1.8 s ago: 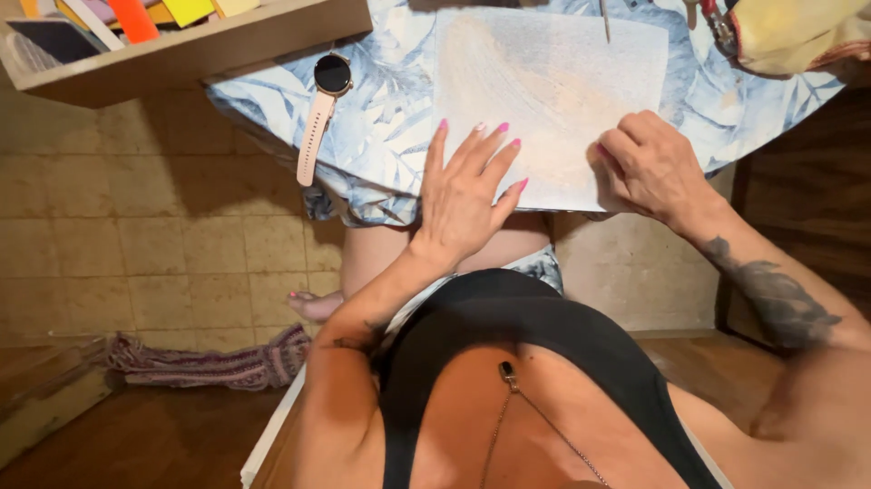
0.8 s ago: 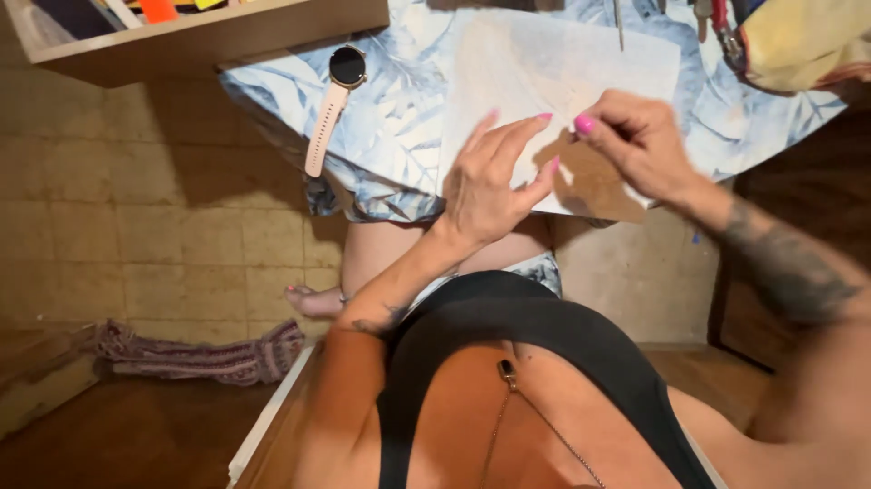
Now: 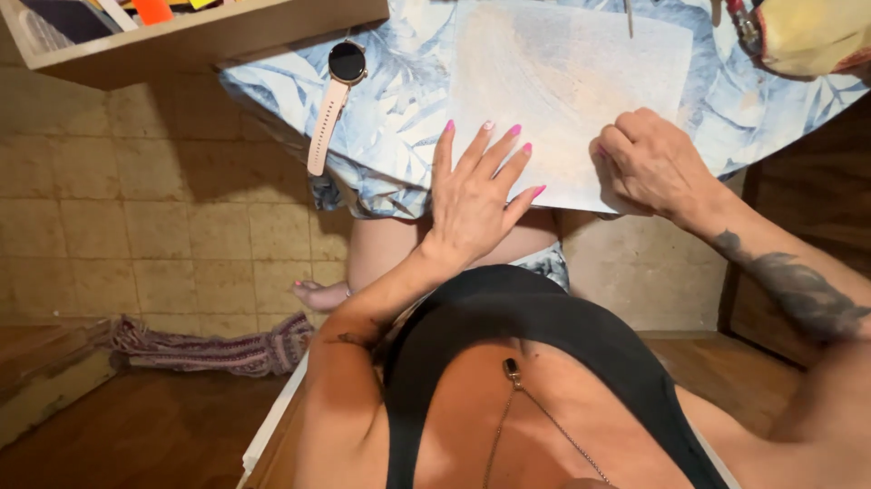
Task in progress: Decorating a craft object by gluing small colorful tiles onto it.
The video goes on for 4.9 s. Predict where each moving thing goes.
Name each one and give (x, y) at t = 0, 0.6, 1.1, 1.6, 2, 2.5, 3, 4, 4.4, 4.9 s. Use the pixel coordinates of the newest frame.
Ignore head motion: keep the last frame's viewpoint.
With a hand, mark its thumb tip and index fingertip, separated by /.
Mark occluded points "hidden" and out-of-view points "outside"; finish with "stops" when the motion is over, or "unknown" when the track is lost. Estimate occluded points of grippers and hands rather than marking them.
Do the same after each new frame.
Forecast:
small white tile: hidden hidden (563, 129) hidden hidden hidden (538, 134) (567, 131) (547, 138) (541, 131)
left hand: (541, 184)/(530, 148) (535, 193)/(525, 149) (557, 147)/(564, 122) (547, 187)/(542, 148) (531, 200)/(527, 157) (542, 201)/(529, 154) (527, 158)/(527, 128) (549, 165)/(542, 123) (547, 155)/(548, 127) (537, 159)/(542, 120)
right hand: (600, 147)/(610, 148) (620, 153)/(628, 151) (567, 129)/(569, 158) (609, 160)/(610, 150) (511, 15)/(509, 21) (587, 149)/(583, 129) (546, 129)/(568, 142) (573, 130)/(568, 137) (548, 137)/(546, 179) (544, 122)/(549, 142)

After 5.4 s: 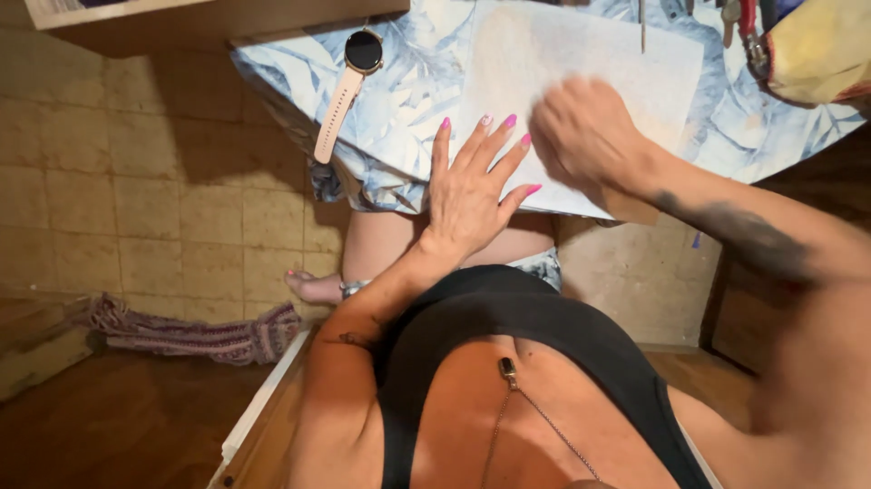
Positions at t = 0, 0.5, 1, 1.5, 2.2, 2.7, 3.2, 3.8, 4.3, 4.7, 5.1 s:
left hand: (533, 185)/(527, 142) (563, 154)/(576, 122) (564, 153)/(574, 130) (560, 152)/(570, 128) (567, 151)/(573, 128) (566, 150)/(568, 130) (567, 156)/(573, 134) (555, 156)/(559, 127) (529, 170)/(530, 142) (563, 165)/(573, 132) (566, 161)/(581, 137)
right hand: (532, 125)/(551, 126) (570, 145)/(572, 159) (589, 139)/(593, 162) (590, 139)/(597, 165) (587, 141)/(590, 168) (571, 140)/(572, 162) (577, 139)/(576, 163) (565, 128)/(569, 139) (546, 128)/(552, 116) (580, 154)/(591, 156) (579, 140)/(589, 161)

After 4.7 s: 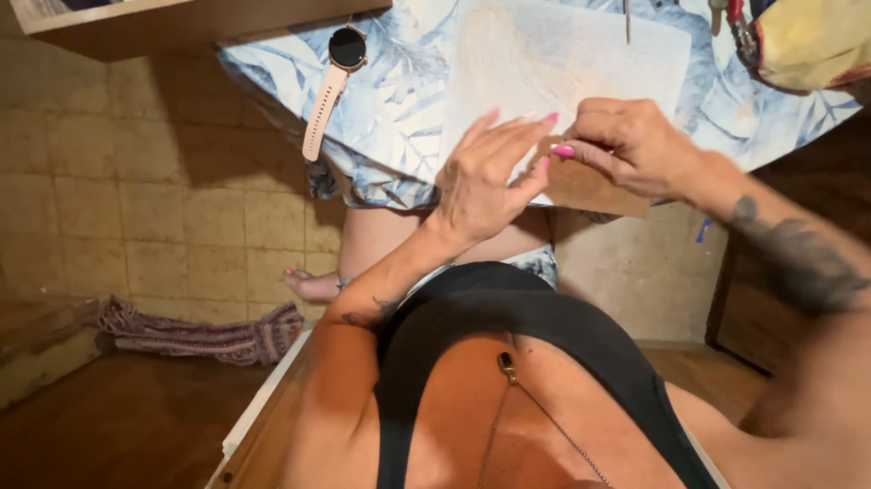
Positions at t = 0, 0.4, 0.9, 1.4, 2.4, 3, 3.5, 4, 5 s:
small white tile: (554, 148) (556, 141) hidden hidden (563, 147) (564, 163) (570, 131) (605, 113) (617, 134)
white glue bottle: hidden hidden hidden hidden hidden hidden hidden outside (826, 72)
left hand: (546, 161)/(553, 128) (547, 157)/(560, 133) (528, 157)/(524, 130) (515, 170)/(520, 138) (548, 156)/(558, 138) (568, 175)/(562, 164) (575, 148)/(577, 130) (612, 129)/(600, 115) (621, 136)/(604, 139)
right hand: (563, 150)/(575, 152) (560, 135)/(571, 157) (570, 137)/(577, 134) (551, 118)/(555, 119) (575, 143)/(565, 178) (579, 160)/(575, 159) unknown

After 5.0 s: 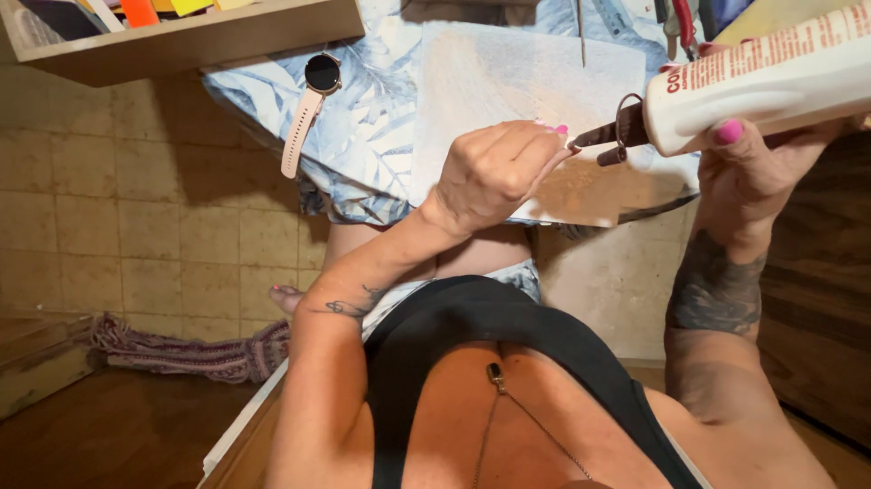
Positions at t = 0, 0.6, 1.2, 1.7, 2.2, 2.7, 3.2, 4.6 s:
small white tile: (566, 141) (568, 141) (554, 115) outside (587, 43) (589, 53) (585, 56) outside
white glue bottle: (762, 82) (754, 112) hidden hidden outside stops
left hand: (570, 142)/(555, 146) (564, 127)/(545, 158) (560, 119)/(551, 116) (570, 13)/outside (581, 36)/outside (592, 37)/(611, 0) (585, 62)/(591, 6) outside
right hand: (725, 122)/(849, 58) (695, 145)/(858, 108) unknown

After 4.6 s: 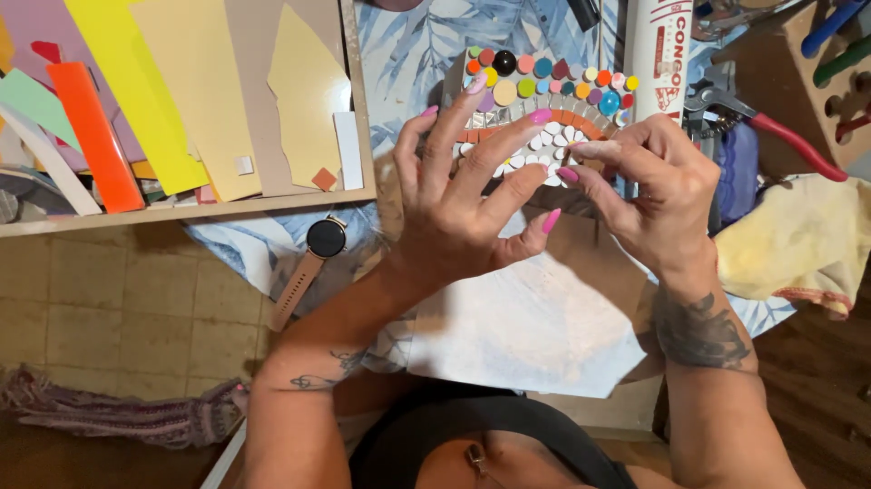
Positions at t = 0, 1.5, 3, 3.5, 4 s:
left hand: (556, 209)/(537, 167) (571, 215)/(546, 170) (488, 277)/(470, 157) (506, 362)/(524, 340) (540, 399)/(576, 373)
right hand: (566, 166)/(578, 143) (583, 175)/(581, 161) (867, 175)/(855, 109) (556, 319)/(564, 301) (580, 438)/(567, 346)

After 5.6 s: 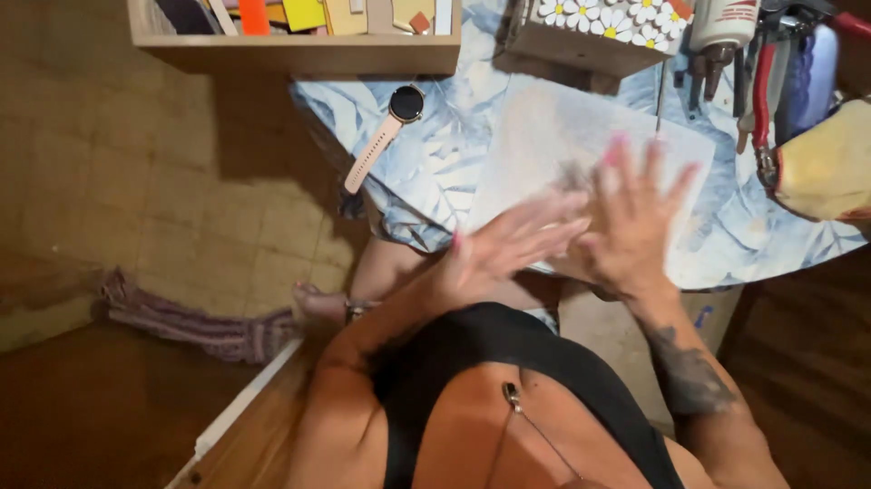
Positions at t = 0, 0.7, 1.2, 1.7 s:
left hand: (474, 223)/(547, 182) (425, 112)/(393, 96) (542, 270)/(584, 189) (605, 283)/(688, 253)
right hand: (570, 236)/(596, 168) (646, 265)/(649, 224) (517, 345)/(505, 284) (621, 230)/(704, 174)

